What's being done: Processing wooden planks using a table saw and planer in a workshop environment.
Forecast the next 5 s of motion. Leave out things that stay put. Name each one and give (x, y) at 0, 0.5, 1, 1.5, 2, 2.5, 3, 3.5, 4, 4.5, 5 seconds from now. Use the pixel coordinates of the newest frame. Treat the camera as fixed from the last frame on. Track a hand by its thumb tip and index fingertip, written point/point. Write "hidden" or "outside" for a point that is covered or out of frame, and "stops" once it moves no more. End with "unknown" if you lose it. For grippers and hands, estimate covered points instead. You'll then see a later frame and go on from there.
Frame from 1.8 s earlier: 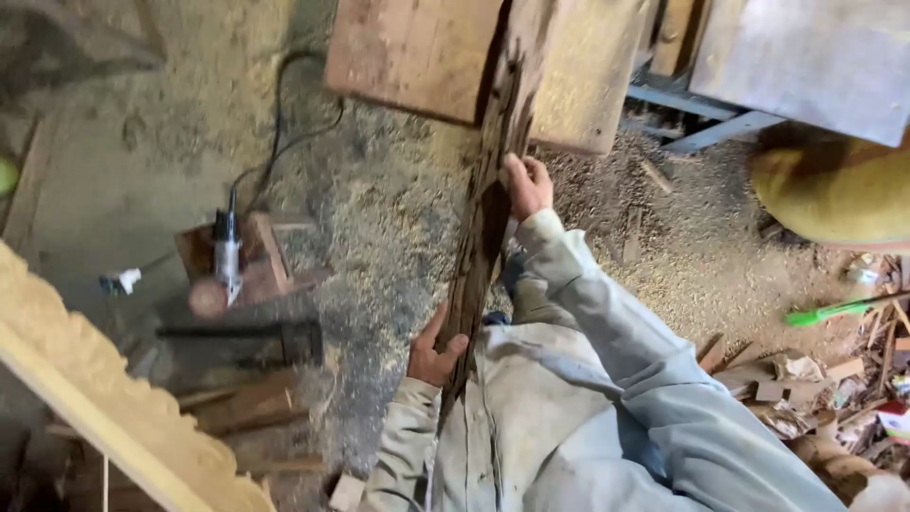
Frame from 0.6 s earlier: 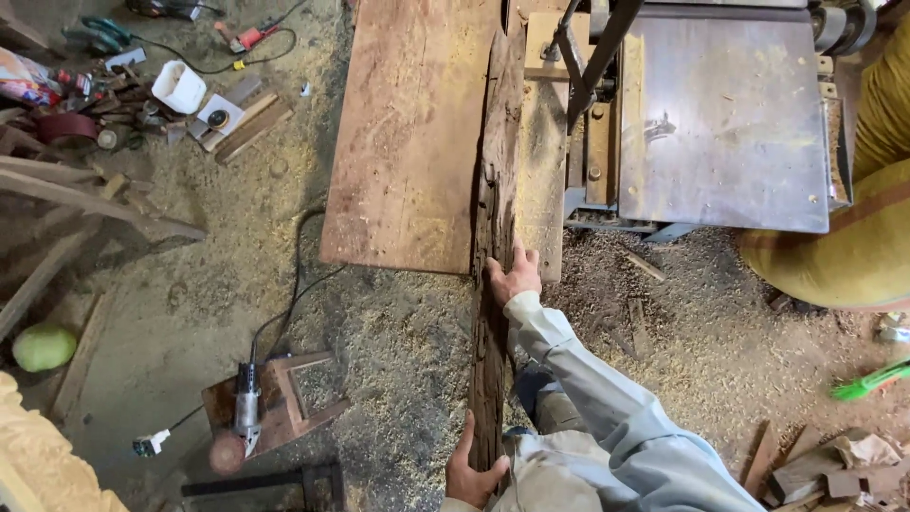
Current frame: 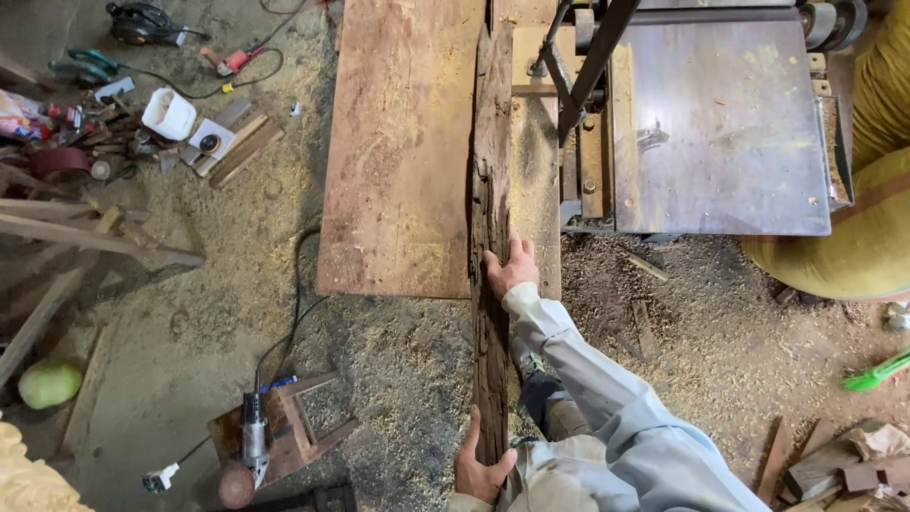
long weathered wooden plank: (491, 249) (491, 221) (487, 193) (490, 182) (491, 164) (491, 146) (491, 130) (498, 96) (498, 95) (499, 87) (501, 72)
left hand: (512, 450)/(470, 405) (510, 420)/(473, 378) (507, 394)/(469, 354) (508, 376)/(468, 337) (512, 357)/(469, 321) (510, 341)/(470, 306) (511, 332)/(485, 295) (517, 280)/(509, 269) (512, 287)/(509, 267) (509, 278)/(512, 256) (509, 271)/(510, 250)
right hand: (486, 253)/(511, 228) (487, 226)/(512, 202) (485, 205)/(510, 179) (485, 188)/(510, 163) (486, 172)/(512, 152) (487, 158)/(512, 136) (486, 142)/(512, 124) (488, 132)/(510, 112) (488, 135)/(507, 130) (494, 117)/(511, 115) (494, 182)/(515, 162)

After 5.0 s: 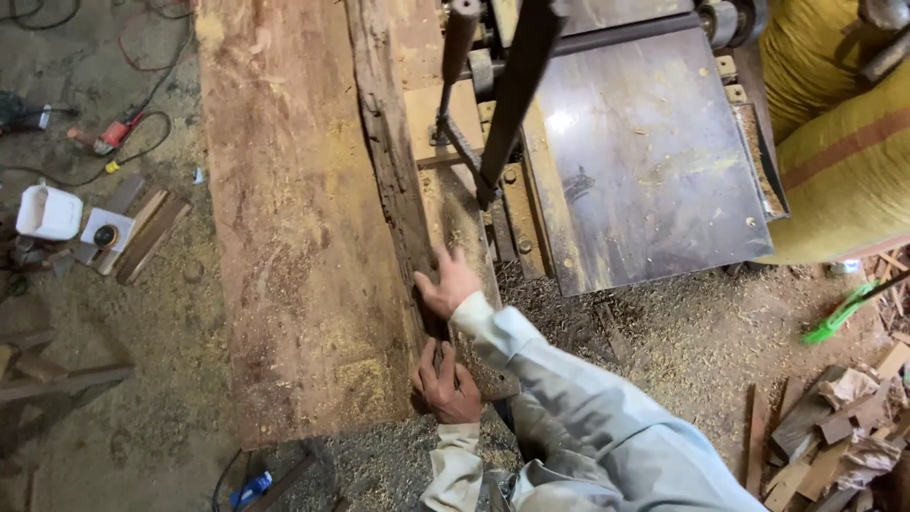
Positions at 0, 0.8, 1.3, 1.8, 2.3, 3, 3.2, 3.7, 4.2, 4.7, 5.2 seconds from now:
long weathered wooden plank: (391, 149) (388, 147) (385, 129) (380, 106) (375, 83) (375, 46) (375, 41) (381, 42) (385, 36) (391, 45) (391, 45)
left hand: (453, 362)/(448, 342) (443, 358)/(442, 331) (439, 332)/(433, 308) (438, 307)/(433, 283) (429, 263)/(428, 255) (422, 209)/(418, 201) (421, 202)/(418, 193) (428, 226)/(433, 217) (423, 207)/(414, 191) (454, 351)/(457, 326) (314, 378)/(306, 365)
right hand: (413, 274)/(432, 241) (415, 250)/(429, 234) (409, 236)/(423, 223) (402, 212)/(416, 204) (407, 230)/(423, 235) (416, 208)/(420, 214) (414, 198)/(421, 206) (424, 186)/(431, 192) (420, 161)/(431, 171) (438, 238)/(459, 209) (366, 375)/(376, 376)

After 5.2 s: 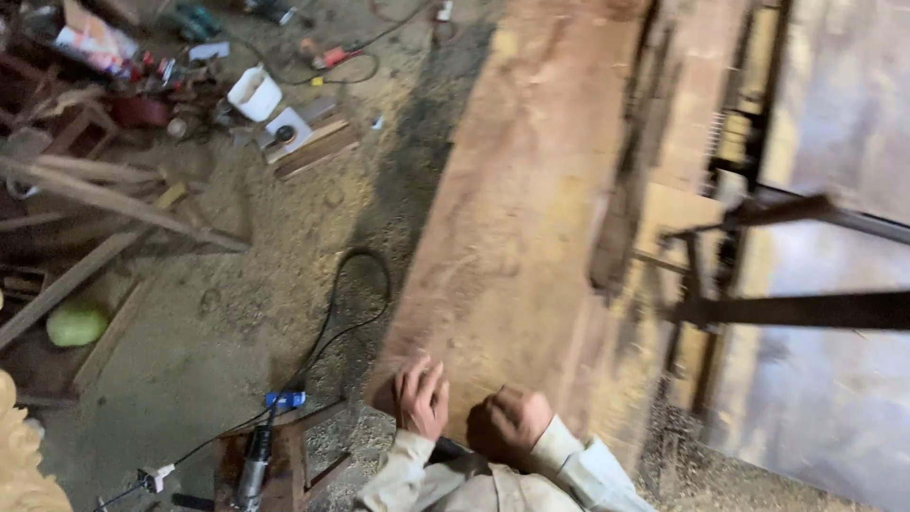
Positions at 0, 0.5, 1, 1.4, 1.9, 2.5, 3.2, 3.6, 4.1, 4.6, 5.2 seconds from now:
long weathered wooden plank: (647, 121) (647, 121) (647, 121) (647, 121) (647, 121) (647, 121) (650, 117) (653, 104) (659, 90) (659, 73) (678, 43)
left hand: (445, 381)/(442, 365) (309, 355)/(307, 361) (293, 251)/(293, 250) (324, 131)/(329, 126) (401, 42)/(405, 45) outside outside outside outside outside outside
right hand: (490, 406)/(494, 410) (439, 328)/(452, 344) (387, 253)/(392, 262) (368, 142)/(367, 147) outside outside (691, 3)/(641, 54) (691, 4)/(640, 53) (685, 3)/(642, 43) (675, 6)/(636, 41) outside/(648, 8)

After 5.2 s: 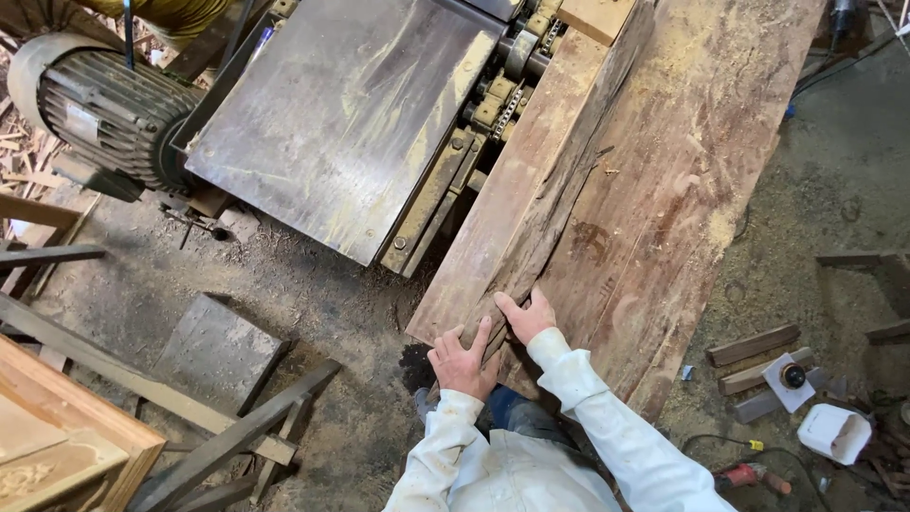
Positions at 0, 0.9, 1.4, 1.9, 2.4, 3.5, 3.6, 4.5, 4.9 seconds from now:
long weathered wooden plank: (564, 178) (549, 203) (525, 261) (442, 369) (492, 404) (616, 317) stops
tapered wooden offcut strip: hidden hidden hidden (540, 356) (709, 443) (506, 389) (513, 393) (568, 347) (284, 442)
left hand: (496, 354)/(489, 320) (474, 396)/(464, 367) (427, 492)/(399, 451) outside outside outside outside outside outside
right hand: (499, 295)/(525, 293) (474, 335)/(502, 328) (436, 418)/(456, 406) (457, 503)/(448, 455) outside/(589, 501) outside/(473, 494) outside/(484, 500) outside outside/(508, 494)

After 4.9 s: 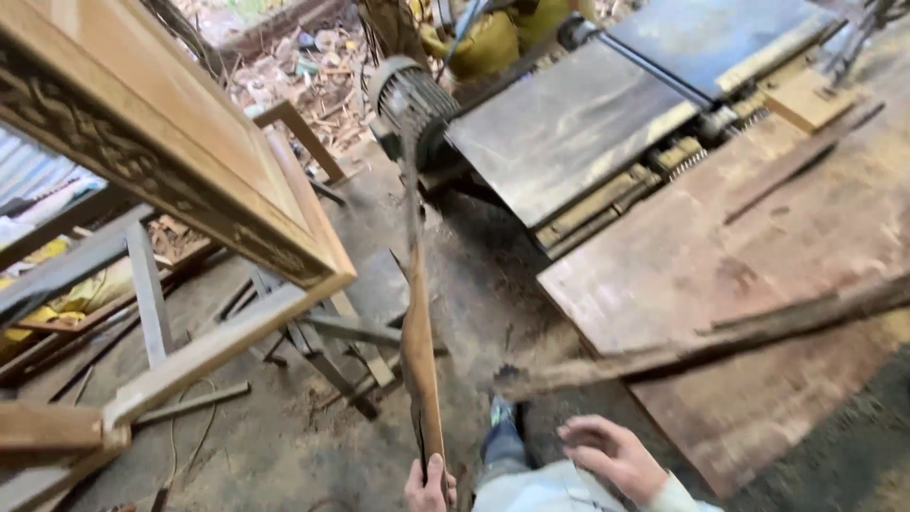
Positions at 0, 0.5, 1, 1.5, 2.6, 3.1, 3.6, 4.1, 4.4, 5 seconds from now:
long weathered wooden plank: (725, 341) (725, 341) (751, 354) (848, 412) outside outside outside outside outside outside
left hand: (433, 455)/(440, 474) (483, 302)/(482, 290) (551, 441)/(564, 395) outside outside unknown
right hand: (574, 454)/(570, 432) (580, 379)/(583, 366) (654, 433)/(653, 431) (748, 423)/(727, 423) outside outside outside outside outside outside

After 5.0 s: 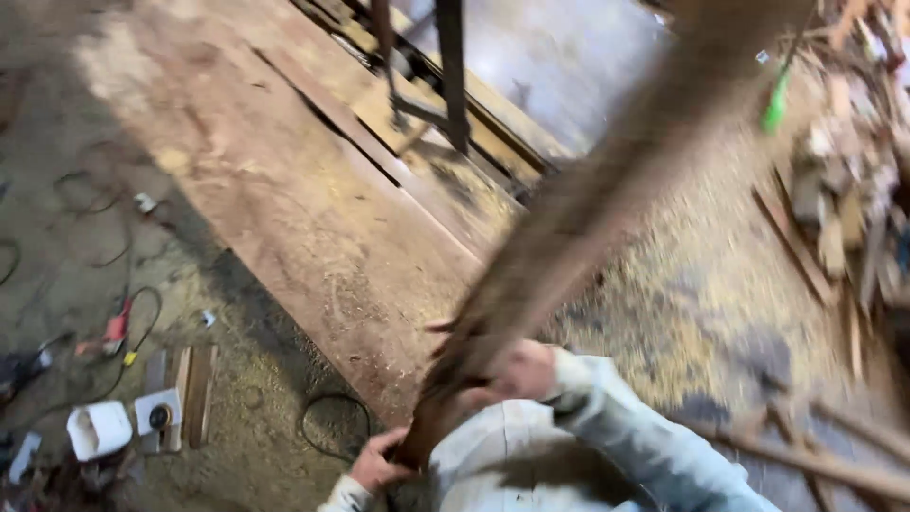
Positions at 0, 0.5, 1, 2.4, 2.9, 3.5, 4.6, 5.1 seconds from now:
long weathered wooden plank: (547, 256) (441, 315) (512, 313) outside (451, 341) (532, 333) (516, 298) (509, 286)
right hand: (464, 401)/(433, 364) (460, 373)/(459, 362) (546, 356)/(548, 342) outside (476, 378)/(454, 338) (511, 321)/(509, 289) (525, 341)/(518, 282) (514, 329)/(508, 273)

